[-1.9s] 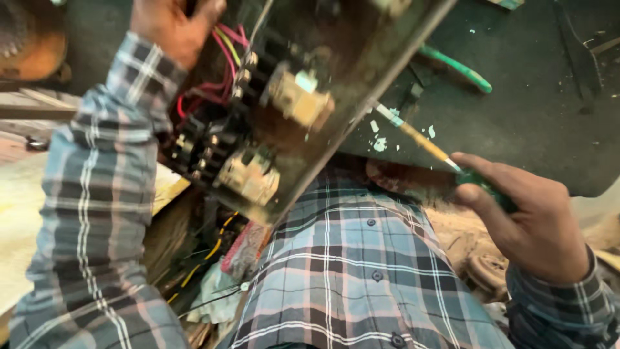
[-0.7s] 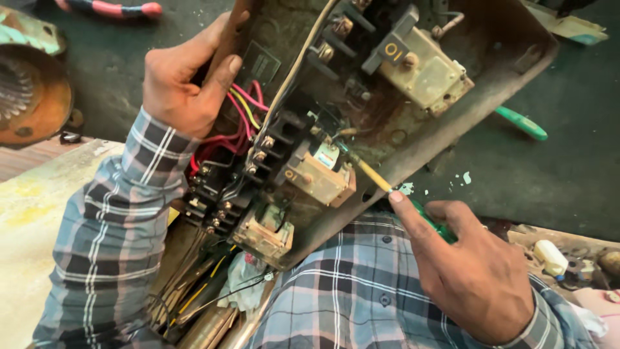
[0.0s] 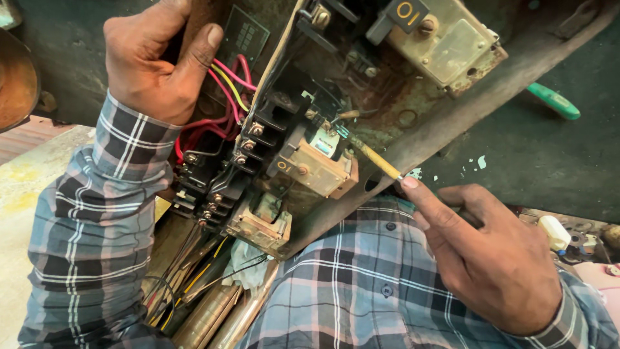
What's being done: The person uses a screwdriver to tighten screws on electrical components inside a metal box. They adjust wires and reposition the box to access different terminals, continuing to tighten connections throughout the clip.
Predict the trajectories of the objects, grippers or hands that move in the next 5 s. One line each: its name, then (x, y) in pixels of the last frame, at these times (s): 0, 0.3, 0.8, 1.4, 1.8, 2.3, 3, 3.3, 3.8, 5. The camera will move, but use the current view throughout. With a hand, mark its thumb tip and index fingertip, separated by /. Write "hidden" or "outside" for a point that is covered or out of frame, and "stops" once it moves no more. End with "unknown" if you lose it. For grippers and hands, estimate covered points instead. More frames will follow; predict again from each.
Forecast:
rusty metal box with electrical components: (334, 111) (335, 114) (332, 104) (332, 103) (340, 98) (333, 100) (328, 97) (325, 98) (336, 102) (333, 109)
green-handled screwdriver: (399, 177) (399, 180) (394, 167) (412, 167) (425, 171) (424, 166) (425, 173) (427, 173) (416, 164) (413, 165)
left hand: (210, 27)/(204, 20) (213, 29)/(204, 26) (211, 26)/(208, 21) (211, 20)/outside (215, 19)/outside (217, 19)/outside (220, 25)/outside (218, 22)/outside (220, 20)/(216, 13) (209, 31)/(208, 7)
right hand: (427, 228)/(407, 181) (427, 226)/(411, 182) (415, 209)/(405, 163) (429, 192)/(457, 173) (430, 193)/(445, 177) (434, 184)/(462, 151) (422, 198)/(436, 164) (425, 206)/(442, 164) (423, 200)/(438, 162) (420, 194)/(440, 157)

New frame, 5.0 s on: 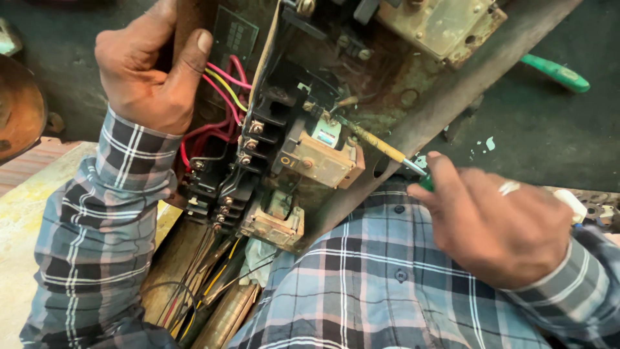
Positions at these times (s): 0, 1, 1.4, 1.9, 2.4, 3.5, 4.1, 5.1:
rusty metal box with electrical components: (331, 105) (306, 76) stops
green-handled screwdriver: (409, 164) (467, 217) outside (548, 244) stops
length of yellow wire: hidden hidden hidden hidden hidden (247, 259) hidden (185, 239)
left hand: (195, 35)/(192, 10) (187, 62)/outside (119, 216)/(83, 192) (228, 206)/(219, 190) (255, 256)/(232, 228) (173, 244)/(173, 244) (224, 221)/(221, 222) (228, 223)/(234, 215)
right hand: (420, 191)/(439, 152) (478, 226)/(484, 198) (592, 234)/outside (334, 283)/(355, 217) (488, 148)/(499, 137) (261, 245)/(252, 227) (263, 269)/(252, 252) (229, 317)/(204, 290)

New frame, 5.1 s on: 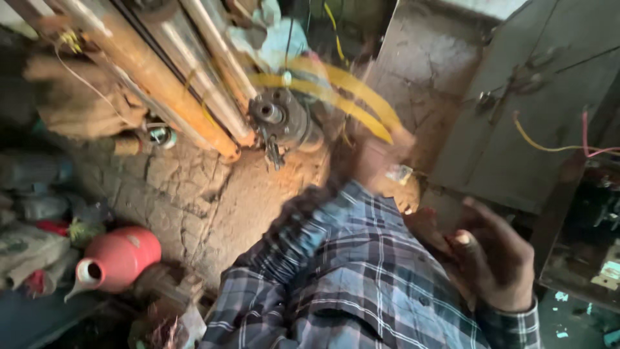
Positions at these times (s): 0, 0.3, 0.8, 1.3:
length of yellow wire: (354, 102) (521, 196) hidden hidden
left hand: (372, 145)/(370, 144) (475, 266)/(486, 246) unknown
right hand: (456, 234)/(470, 199) (552, 212)/(574, 166) unknown

